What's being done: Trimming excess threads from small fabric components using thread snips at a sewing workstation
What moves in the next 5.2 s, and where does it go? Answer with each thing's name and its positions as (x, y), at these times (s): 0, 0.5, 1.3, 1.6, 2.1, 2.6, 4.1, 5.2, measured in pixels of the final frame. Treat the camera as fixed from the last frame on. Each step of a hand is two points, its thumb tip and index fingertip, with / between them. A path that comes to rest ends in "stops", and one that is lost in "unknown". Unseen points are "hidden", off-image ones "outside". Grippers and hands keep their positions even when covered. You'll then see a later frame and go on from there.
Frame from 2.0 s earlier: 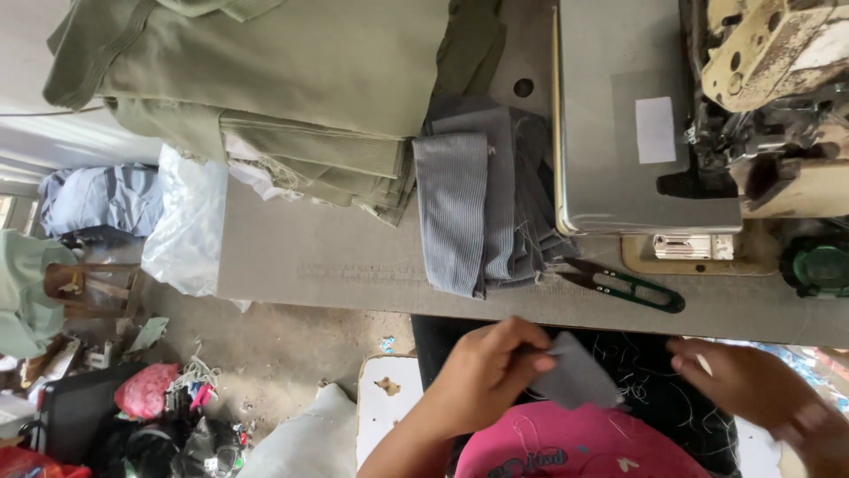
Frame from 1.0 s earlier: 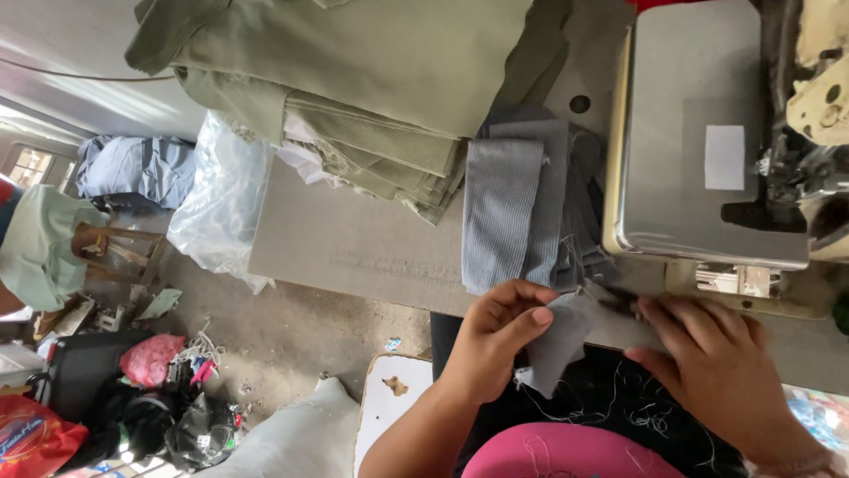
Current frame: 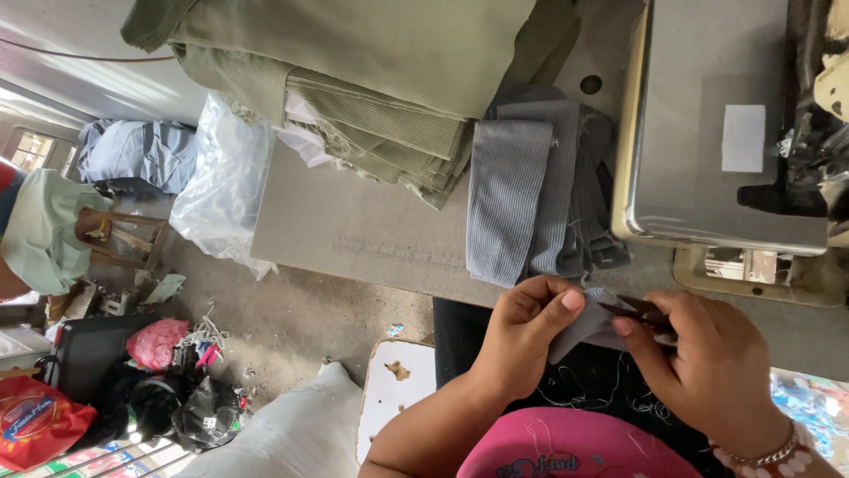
small grey ribbed fabric piece: (588, 323) (585, 322) (593, 329) (596, 330) (598, 332) (603, 332) (588, 329) (591, 326)
dark green thread snips: (643, 316) (639, 315) (626, 321) (627, 323) (628, 324) (632, 325) (639, 327) (640, 330)
left hand: (578, 295)/(578, 307) (574, 295)/(576, 306) (584, 304)/(580, 318) (588, 307)/(582, 323) (589, 309)/(582, 326) (596, 310)/(591, 324) (581, 300)/(570, 322) (583, 303)/(576, 324)
right hand: (623, 325)/(646, 307) (621, 323)/(643, 306) (618, 324)/(634, 321) (621, 329)/(635, 323) (621, 327)/(636, 324) (626, 327)/(640, 330) (614, 328)/(632, 311) (613, 336)/(637, 317)

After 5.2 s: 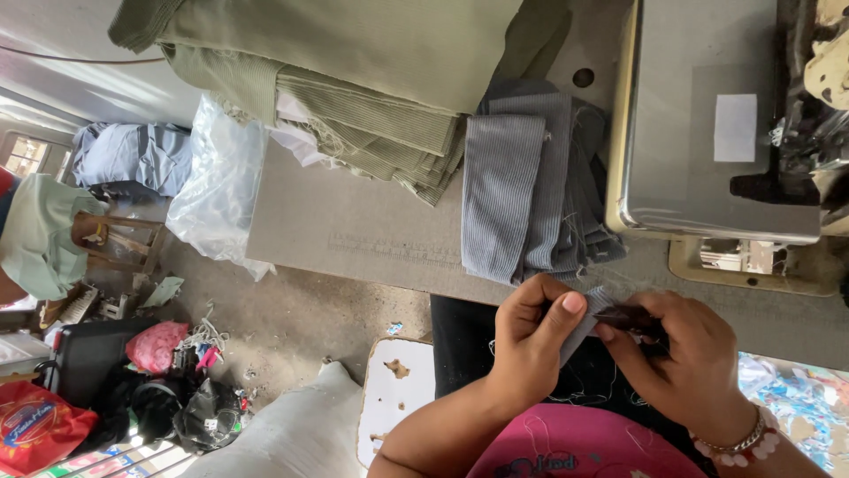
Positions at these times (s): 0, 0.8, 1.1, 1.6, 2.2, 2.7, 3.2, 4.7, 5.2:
dark green thread snips: (634, 323) (640, 325) (636, 322) (637, 323) (664, 316) (630, 319) (630, 321) (638, 324) (641, 326)
left hand: (577, 296)/(570, 317) (586, 295)/(583, 313) (582, 295)/(580, 313) (584, 297)/(578, 317) (586, 299)/(586, 310) (573, 296)/(570, 317) (573, 297)/(568, 321) (582, 301)/(579, 325) (585, 301)/(583, 325)
right hand: (608, 329)/(631, 310) (612, 329)/(631, 319) (608, 328)/(625, 314) (609, 328)/(626, 311) (622, 314)/(625, 300) (606, 325)/(626, 307) (608, 325)/(627, 306) (609, 334)/(633, 309) (610, 337)/(640, 307)

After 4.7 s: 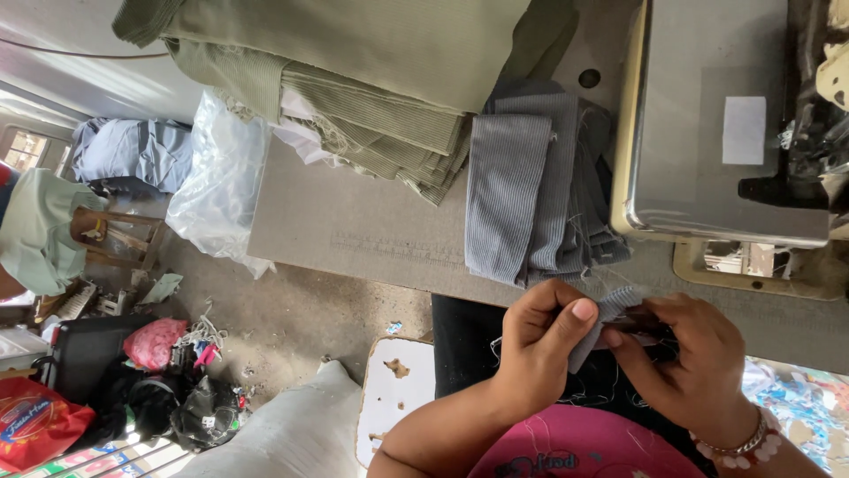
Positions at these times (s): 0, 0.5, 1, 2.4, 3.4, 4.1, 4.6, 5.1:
small grey ribbed fabric piece: (601, 316) (603, 322) (618, 321) (602, 311) (606, 321) (612, 318) (606, 346) (570, 327)
dark green thread snips: (642, 325) (645, 328) (699, 445) (639, 328) (641, 331) (668, 355) (710, 366) (784, 332)
left hand: (588, 301)/(585, 325) (591, 302)/(588, 325) (587, 288)/(579, 307) (586, 304)/(575, 328) (592, 305)/(579, 332) (600, 301)/(582, 326) (611, 305)/(601, 329) (540, 296)/(545, 315)
right hand: (613, 335)/(638, 310) (614, 338)/(645, 308) (641, 387)/(673, 389) (613, 331)/(633, 319) (616, 337)/(637, 324) (626, 335)/(630, 313) (656, 358)/(651, 370) (735, 324)/(738, 292)

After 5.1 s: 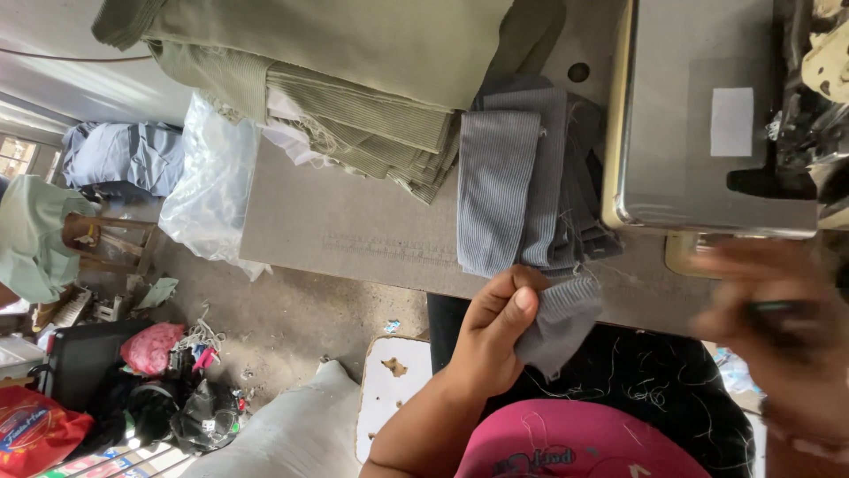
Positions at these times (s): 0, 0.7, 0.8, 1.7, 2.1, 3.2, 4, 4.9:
small grey ribbed fabric piece: (560, 323) (611, 340) (611, 318) (595, 307) (602, 304) (593, 318) (602, 322) (602, 311)
dark green thread snips: (776, 321) (694, 331) (695, 319) (642, 303) (639, 311) (635, 313) (683, 331) (640, 313)
left hand: (530, 292)/(536, 311) (610, 315)/(605, 310) (594, 293)/(588, 299) (580, 289)/(584, 290) (583, 292)/(577, 312) (572, 291)/(561, 316) (580, 287)/(577, 309) (580, 293)/(575, 310)
right hand: (728, 315)/(730, 283) (629, 332)/(641, 303) (639, 324)/(665, 279) (621, 311)/(635, 287) (615, 317)/(639, 299) (615, 315)/(628, 303) (621, 331)/(637, 286) (628, 314)/(639, 301)

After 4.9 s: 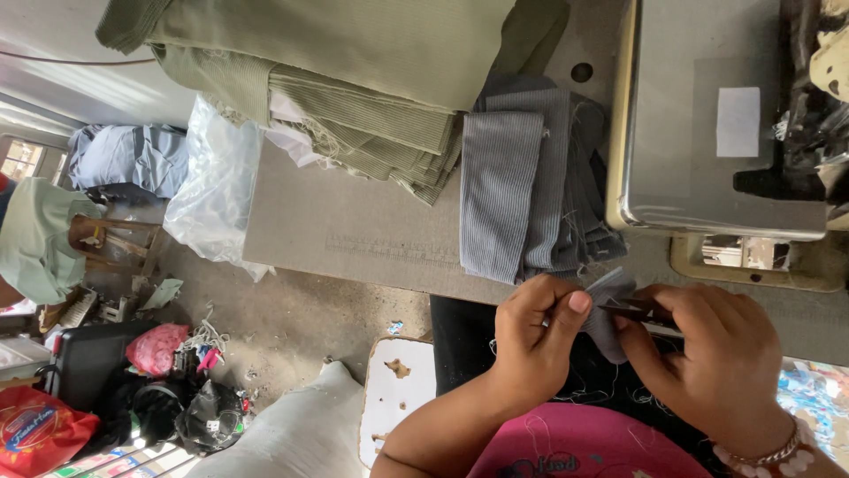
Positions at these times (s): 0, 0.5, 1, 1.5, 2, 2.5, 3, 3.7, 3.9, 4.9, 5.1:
small grey ribbed fabric piece: (605, 313) (603, 309) (604, 317) (597, 313) (601, 316) (606, 337) (633, 347) (610, 302) (608, 302) (615, 325) (612, 321)
dark green thread snips: (643, 315) (727, 427) (681, 302) (637, 316) (635, 316) (709, 432) (719, 312) (649, 320) (649, 319) (698, 348) (678, 337)
left hand: (582, 295)/(578, 312) (586, 282)/(581, 303) (580, 301)/(582, 307) (578, 299)/(574, 310) (581, 301)/(577, 318) (588, 295)/(590, 309) (599, 319)/(599, 323) (589, 308)/(590, 312) (587, 306)/(589, 313) (595, 301)/(598, 309) (601, 307)/(603, 309)
right hand: (631, 316)/(642, 303) (658, 371)/(688, 365) (643, 316)/(668, 271) (624, 321)/(636, 297) (626, 321)/(635, 302) (653, 382)/(680, 385) (661, 307)/(674, 296) (634, 325)/(645, 302) (633, 324)/(646, 300) (644, 331)/(643, 303) (633, 322)/(626, 301)

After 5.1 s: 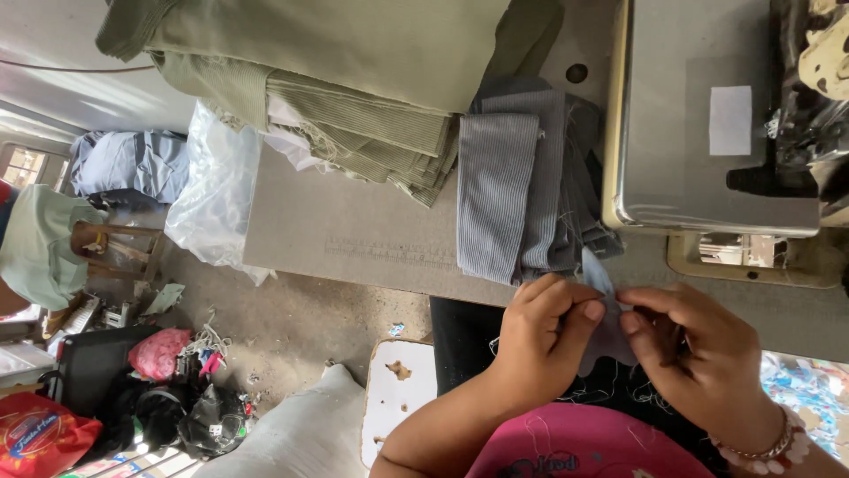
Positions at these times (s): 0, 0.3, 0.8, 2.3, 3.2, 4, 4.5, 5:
small grey ribbed fabric piece: (608, 319) (610, 312) (618, 316) (592, 327) (597, 326) (601, 319) (610, 325) (617, 328)
dark green thread snips: (674, 335) (660, 353) (703, 348) (641, 320) (636, 320) (685, 332) (712, 335) (684, 354)
left hand: (596, 305)/(599, 307) (597, 309)/(598, 308) (598, 308)/(602, 307) (585, 304)/(585, 309) (583, 303)/(583, 319) (602, 311)/(597, 314) (620, 346)/(599, 320) (619, 334)/(603, 317)
right hand: (629, 320)/(622, 299) (634, 321)/(627, 317) (650, 331)/(641, 307) (625, 333)/(642, 306) (620, 331)/(632, 308) (637, 327)/(632, 334) (652, 319)/(640, 306) (648, 333)/(642, 340)

